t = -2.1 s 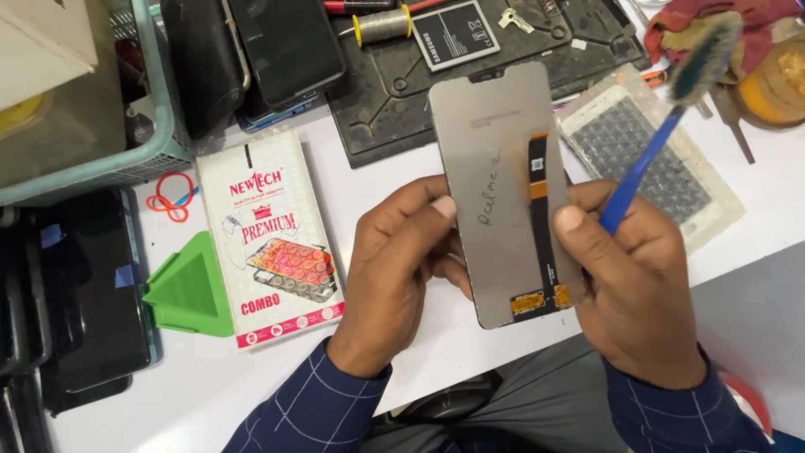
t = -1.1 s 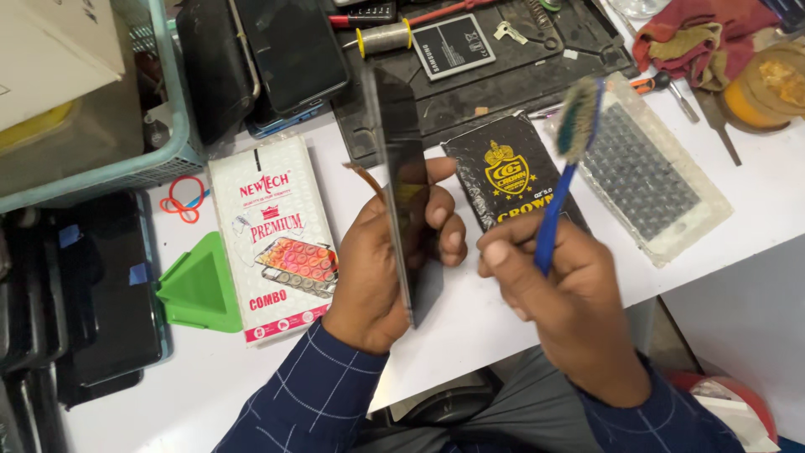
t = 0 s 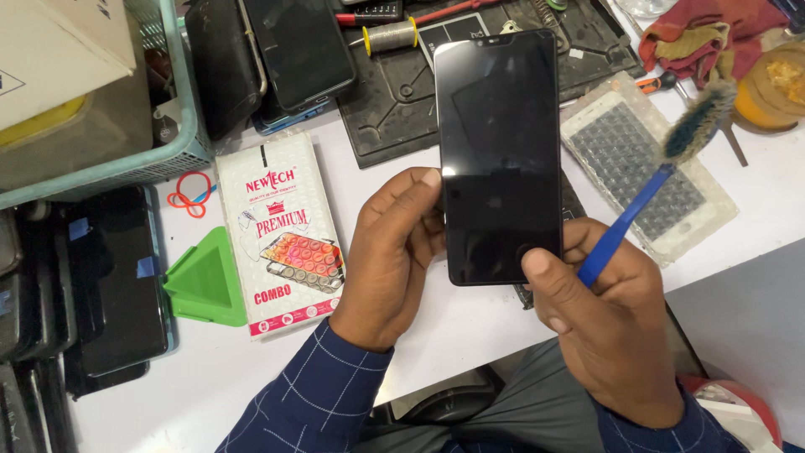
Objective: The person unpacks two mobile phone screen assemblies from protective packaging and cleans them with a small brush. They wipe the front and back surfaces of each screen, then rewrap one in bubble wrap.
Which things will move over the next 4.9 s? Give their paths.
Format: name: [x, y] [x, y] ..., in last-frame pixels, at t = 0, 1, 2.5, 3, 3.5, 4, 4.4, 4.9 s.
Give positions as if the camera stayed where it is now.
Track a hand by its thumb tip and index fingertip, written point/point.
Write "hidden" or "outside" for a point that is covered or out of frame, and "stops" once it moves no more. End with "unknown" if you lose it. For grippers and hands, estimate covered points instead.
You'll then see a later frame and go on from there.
black notched phone screen with grey back: [499, 159] [521, 152] [478, 141] [538, 167] [501, 208] [554, 175] [615, 126] outside
blue toothbrush: [643, 199] [684, 204] [562, 71] [569, 67] stops
black Crown bubble pouch: [567, 204] [567, 204] [567, 204] [567, 204] [454, 216] [389, 172] [435, 164] [456, 188]
left hand: [427, 179]/[458, 193] [456, 225]/[476, 192] [451, 196]/[451, 188] [455, 198]/[460, 198] [452, 191]/[461, 190] [333, 131]/[409, 129] [473, 222]/[386, 92] [487, 227]/[403, 115]
right hand: [536, 256]/[530, 255] [561, 254]/[559, 260] [568, 119]/[559, 118] [572, 178]/[564, 187] [543, 207]/[533, 214] [591, 191]/[578, 191] [648, 152]/[641, 149] [778, 50]/outside

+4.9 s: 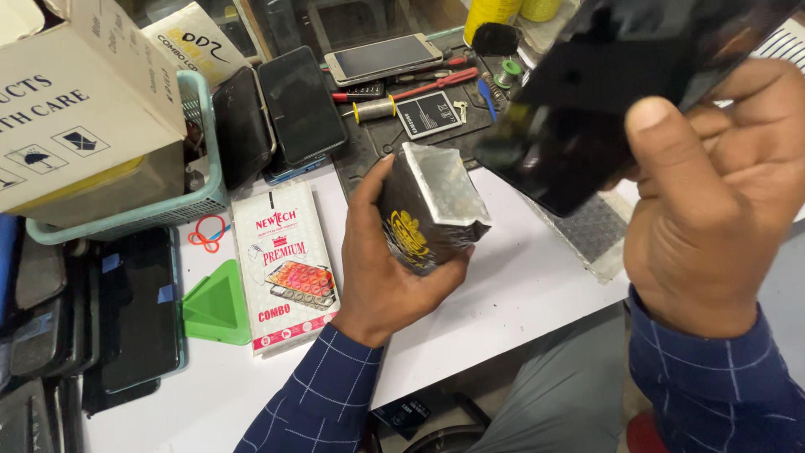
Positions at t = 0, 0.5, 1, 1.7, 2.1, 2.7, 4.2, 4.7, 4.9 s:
black notched phone screen with grey back: [635, 69] [581, 57] [463, 137] hidden hidden hidden hidden hidden hidden
black Crown bubble pouch: [428, 214] [432, 217] [428, 215] [418, 218] [462, 213] [304, 208] [289, 277] stops
white-framed phone screen with black back: [587, 223] [587, 223] [587, 223] [587, 223] [587, 223] [587, 223] [566, 201] [522, 215] [499, 223]
clear bubble wrap sleeve: [587, 224] [587, 224] [587, 224] [587, 224] [587, 224] [587, 224] [566, 201] [520, 212] [496, 220]
left hand: [461, 253]/[386, 162] [474, 252]/[383, 156] [469, 251]/[380, 158] [470, 250]/[375, 158] [455, 234]/[404, 169] [268, 218]/[267, 203] [461, 269]/[439, 232] [482, 239]/[472, 229] [468, 227]/[473, 238]
right hand: [640, 108]/[684, 110] [557, 123]/[618, 134] [476, 181]/[510, 194] [454, 213]/[479, 141] [491, 188]/[494, 170] [459, 254]/[457, 238] [552, 243]/[588, 179] [518, 261]/[552, 196] [488, 280]/[534, 207]

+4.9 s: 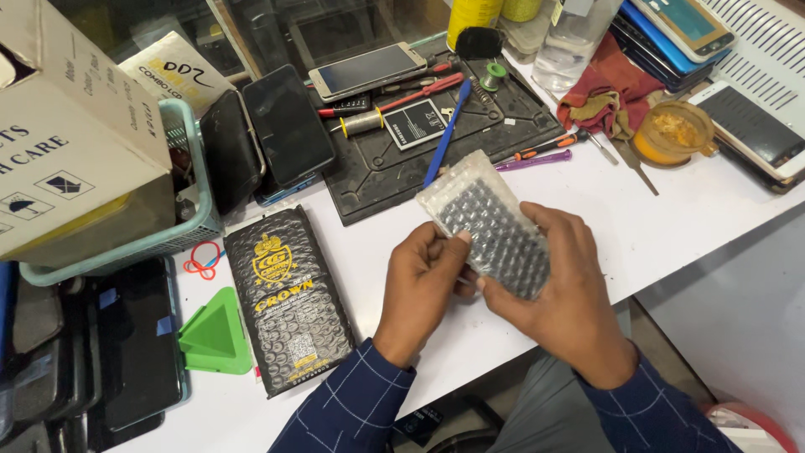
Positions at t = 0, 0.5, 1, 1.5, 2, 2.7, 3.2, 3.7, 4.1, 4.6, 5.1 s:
white-framed phone screen with black back: [494, 234] [460, 234] [460, 220] [478, 246] [488, 249] [510, 204] [582, 134] [529, 169] [466, 187] [482, 197] [493, 189]
clear bubble wrap sleeve: [492, 230] [466, 231] [475, 216] [491, 243] [496, 249] [486, 233] [485, 228] [453, 250] [438, 279] stops
left hand: [466, 233]/[473, 243] [464, 226]/[426, 197] [492, 255]/[420, 164] [516, 277]/[449, 186] [507, 278]/[463, 186] [495, 276]/[448, 178] [496, 268]/[434, 174] [466, 222]/[441, 186] [433, 213]/[446, 205] [437, 225]/[457, 218] [448, 217]/[471, 210]
right hand: [490, 285]/[531, 209] [496, 280]/[501, 260] [489, 302]/[487, 256] [539, 266]/[527, 229] [531, 248]/[531, 229] [583, 197]/[568, 172] [661, 94]/[653, 91] [568, 104]/[544, 99] [503, 81]/[458, 102] [520, 96]/[461, 131] [521, 104]/[450, 155]

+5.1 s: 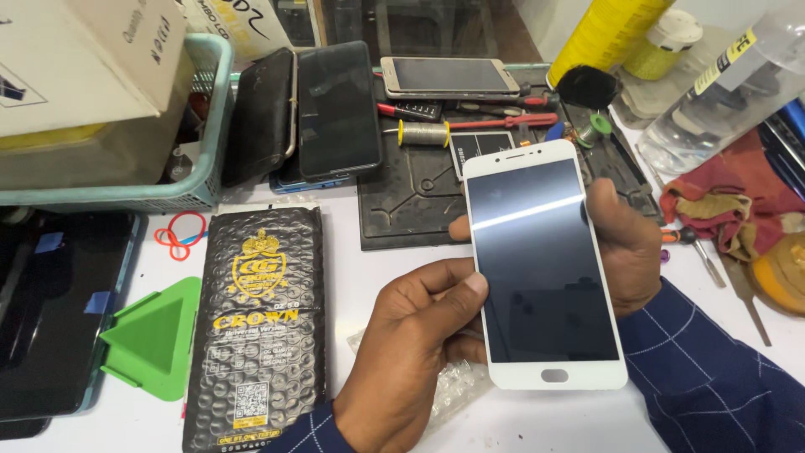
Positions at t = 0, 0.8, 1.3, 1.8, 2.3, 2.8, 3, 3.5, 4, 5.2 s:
white-framed phone screen with black back: [543, 264] [550, 260] [524, 245] [470, 242] [479, 253] [475, 247] [477, 249] [495, 235] [507, 238] [494, 233]
left hand: [480, 280]/[509, 280] [489, 293]/[514, 293] [576, 350]/[499, 251] [479, 290]/[515, 253] [384, 244]/[537, 261] [406, 242]/[531, 258] [410, 240]/[533, 262] [466, 275]/[498, 263] [460, 330]/[499, 279] [464, 309]/[470, 245]
right hand: [611, 176]/[502, 204] [644, 179]/[489, 203] [604, 218]/[499, 186] [626, 154]/[511, 165] [584, 165]/[525, 188] [556, 211]/[524, 244] [541, 217]/[520, 245] [548, 193]/[537, 220] [559, 193]/[545, 211] [542, 191]/[548, 230]

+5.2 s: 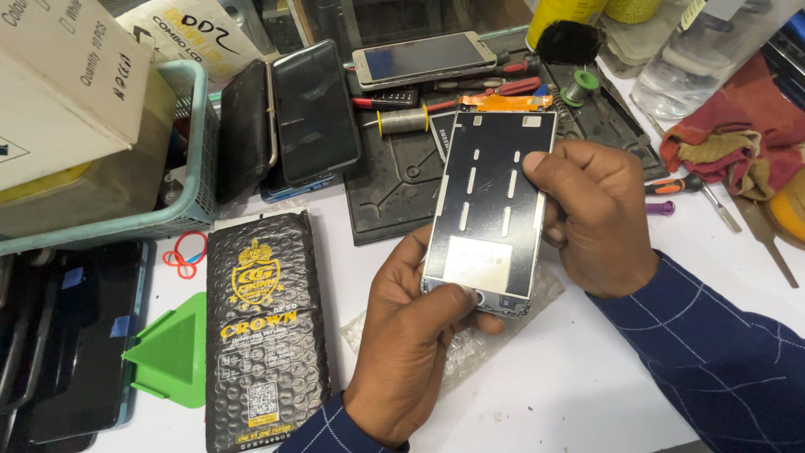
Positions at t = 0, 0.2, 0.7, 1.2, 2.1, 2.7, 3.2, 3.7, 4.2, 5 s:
blue toothbrush: [541, 92] [541, 92] [541, 92] [541, 92] [541, 92] [515, 150] [569, 88] [513, 198] [507, 202] [513, 206]
white-framed phone screen with black back: [492, 210] [493, 210] [492, 211] [492, 212] [435, 255] [406, 244] [367, 226] [302, 225] [319, 224] [330, 221]
left hand: [469, 290]/[469, 226] [474, 293]/[471, 226] [470, 292]/[472, 224] [472, 297]/[476, 227] [397, 223]/[493, 226] [350, 211]/[457, 206] [305, 202]/[422, 174] [236, 211]/[345, 155] [275, 209]/[372, 158] [293, 213]/[382, 164]
right hand: [535, 160]/[547, 199] [537, 158]/[546, 200] [540, 160]/[548, 202] [538, 161]/[546, 203] [541, 143]/[517, 181] [482, 184]/[495, 170] [568, 109]/[563, 98] [530, 170]/[503, 171] [524, 168]/[535, 171] [525, 166]/[548, 153]

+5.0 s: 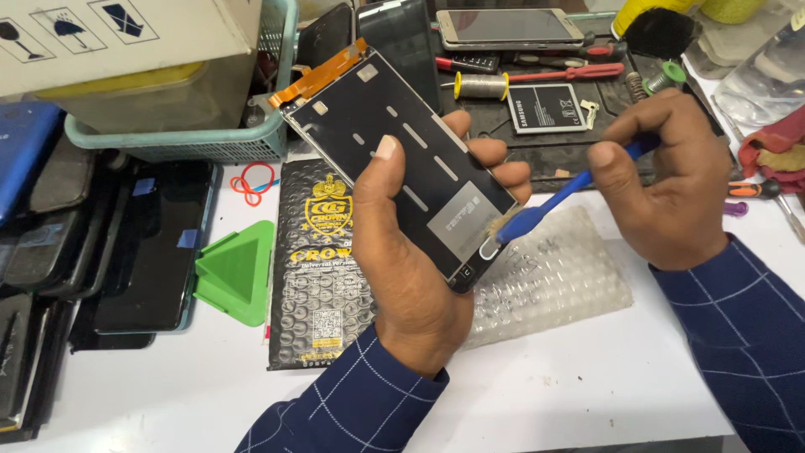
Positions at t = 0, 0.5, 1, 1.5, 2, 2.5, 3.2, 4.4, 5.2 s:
blue toothbrush: [582, 181] [573, 199] [641, 165] [673, 149] [663, 154] [663, 154] [660, 153] [632, 160] [606, 192]
white-framed phone screen with black back: [405, 166] [414, 166] [429, 166] [449, 170] [483, 185] [490, 190] [539, 235] [520, 221] [457, 197]
left hand: [379, 149]/[460, 120] [379, 150]/[474, 120] [377, 151]/[495, 117] [391, 154]/[524, 127] [421, 163]/[569, 159] [426, 170]/[572, 172] [482, 183]/[616, 228] [440, 169]/[578, 192] [442, 160]/[504, 144]
right hand: [590, 149]/[613, 141] [590, 162]/[620, 140] [672, 118]/[685, 123] [722, 89]/[694, 124] [715, 87]/[684, 123] [708, 88]/[680, 123] [709, 89]/[682, 123] [657, 98]/[660, 133] [625, 126]/[640, 152]

